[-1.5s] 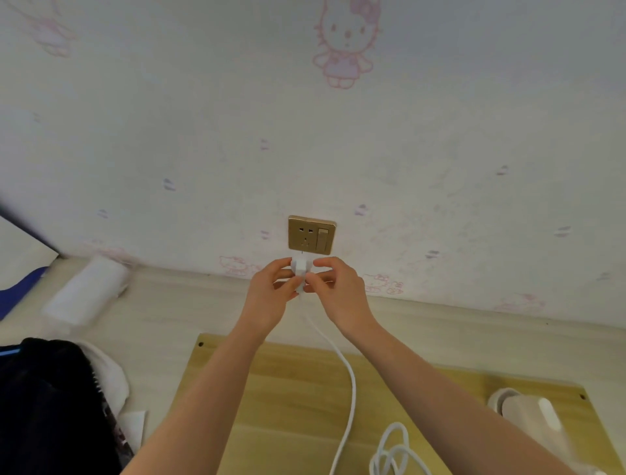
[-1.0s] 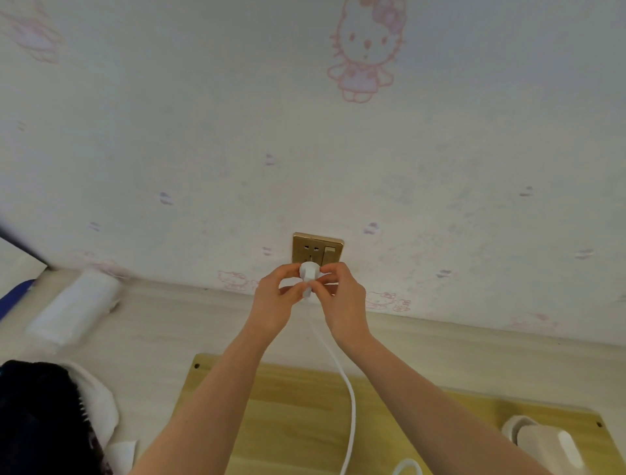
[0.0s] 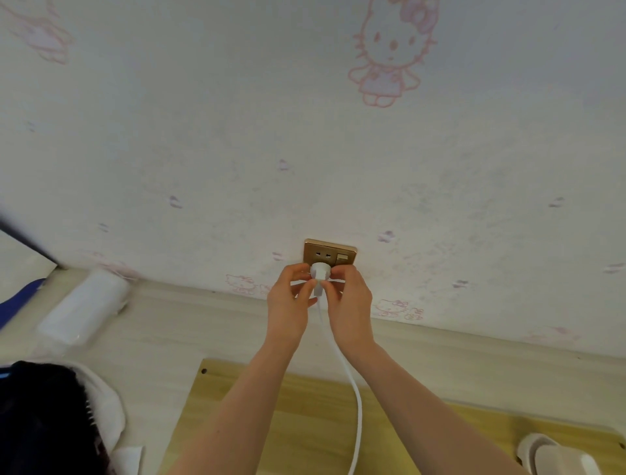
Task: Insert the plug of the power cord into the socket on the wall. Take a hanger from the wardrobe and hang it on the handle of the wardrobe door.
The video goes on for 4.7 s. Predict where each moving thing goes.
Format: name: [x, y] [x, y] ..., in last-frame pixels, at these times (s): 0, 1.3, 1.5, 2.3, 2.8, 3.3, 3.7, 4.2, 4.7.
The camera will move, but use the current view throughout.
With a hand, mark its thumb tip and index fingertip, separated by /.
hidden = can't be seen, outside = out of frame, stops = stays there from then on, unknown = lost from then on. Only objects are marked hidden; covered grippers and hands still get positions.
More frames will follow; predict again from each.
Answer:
left hand: [310, 279]/[311, 266] outside outside unknown
right hand: [329, 279]/[328, 274] outside outside unknown

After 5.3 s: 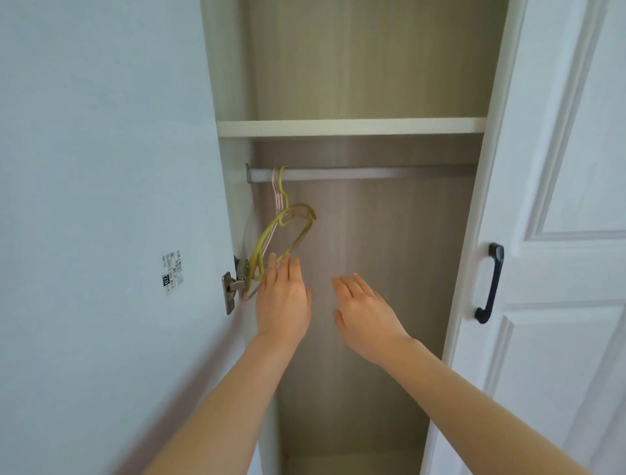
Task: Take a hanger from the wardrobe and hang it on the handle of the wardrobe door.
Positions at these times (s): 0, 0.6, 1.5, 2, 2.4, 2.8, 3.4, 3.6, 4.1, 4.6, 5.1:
bunch of pink and yellow hangers: [277, 235] [287, 218] [291, 242] [303, 242] [309, 233] [334, 281] [362, 435] [363, 469] outside outside outside
left hand: [300, 287]/[291, 259] [272, 225]/[268, 233] [290, 235]/[289, 238] [290, 226]/[290, 226] [295, 212]/[297, 212] [319, 260]/[318, 260] [353, 418]/[350, 423] [353, 448]/[349, 452] outside outside outside
right hand: [337, 304]/[335, 272] [297, 224]/[302, 241] [288, 221]/[291, 227] [301, 224]/[296, 226] [307, 214]/[301, 217] [338, 259]/[328, 264] [372, 415]/[362, 426] [362, 448]/[353, 461] outside outside unknown

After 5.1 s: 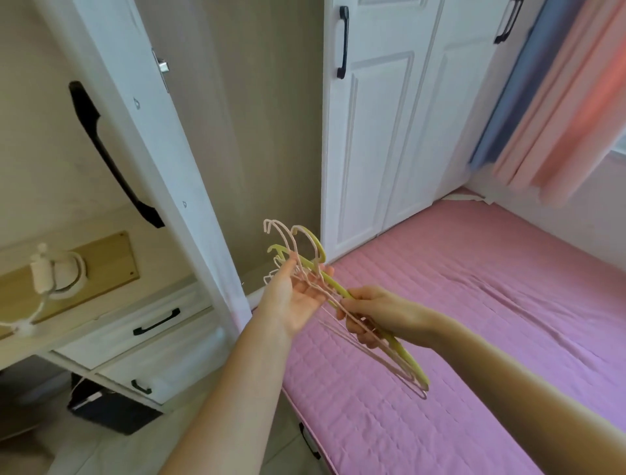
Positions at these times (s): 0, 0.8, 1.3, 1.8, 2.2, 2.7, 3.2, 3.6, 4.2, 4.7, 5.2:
bunch of pink and yellow hangers: [337, 311] [355, 385] [303, 291] [256, 240] [236, 223] [264, 205] [363, 164] [395, 121] [372, 86] [363, 76] [346, 69]
white wardrobe door with black handle: [152, 166] [152, 166] [152, 166] [149, 170] [143, 165] [163, 141] [238, 100] [265, 73] [253, 58] [242, 55] [232, 58]
left hand: [302, 252]/[313, 257] [296, 344]/[311, 341] [171, 264]/[187, 267] [106, 178]/[111, 166] [116, 186]/[131, 166] [150, 173]/[161, 173] [283, 135]/[283, 146] [344, 102]/[337, 114] [341, 88]/[344, 67] [291, 86]/[304, 47] [284, 83]/[293, 42]
right hand: [342, 305]/[341, 320] [350, 365]/[354, 380] [289, 284]/[286, 303] [225, 259]/[223, 265] [186, 252]/[187, 256] [217, 235]/[218, 248] [324, 186]/[326, 193] [362, 143]/[367, 146] [349, 105]/[350, 102] [330, 110]/[341, 106] [311, 104]/[323, 103]

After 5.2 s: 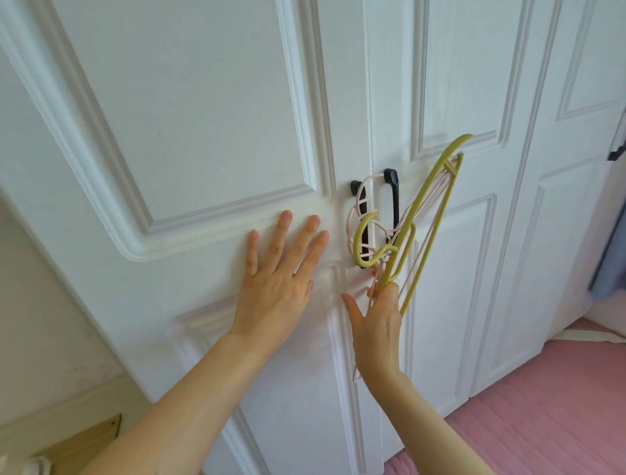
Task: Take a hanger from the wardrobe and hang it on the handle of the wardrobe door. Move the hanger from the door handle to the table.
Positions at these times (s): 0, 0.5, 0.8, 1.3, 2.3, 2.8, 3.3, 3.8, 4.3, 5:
bunch of pink and yellow hangers: [401, 245] [393, 239] [400, 241] [405, 329] hidden hidden outside outside [52, 413] [130, 413]
white wardrobe door with black handle: [235, 245] [232, 243] [238, 244] [211, 356] stops
left hand: [305, 274]/[316, 226] [297, 278]/[316, 228] [291, 290]/[319, 238] [259, 349]/[271, 295] unknown
right hand: [348, 293]/[366, 295] [340, 287]/[360, 287] [351, 284]/[363, 288] [360, 353]/[368, 376] unknown

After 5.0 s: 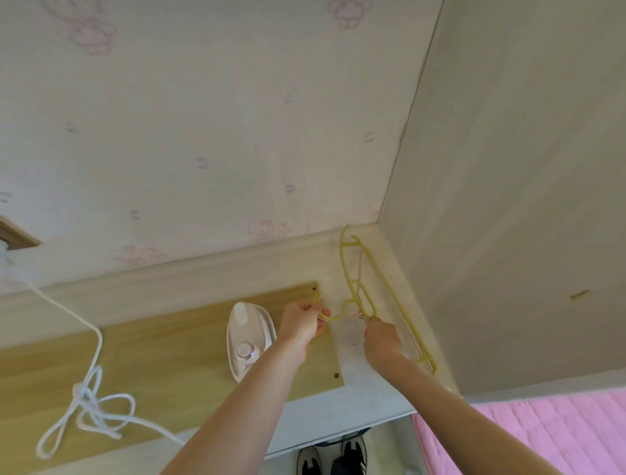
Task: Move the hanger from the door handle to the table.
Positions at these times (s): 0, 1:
left hand: [317, 309]/[328, 313] [306, 333]/[309, 331]
right hand: [378, 334]/[370, 329] [368, 342]/[365, 332]

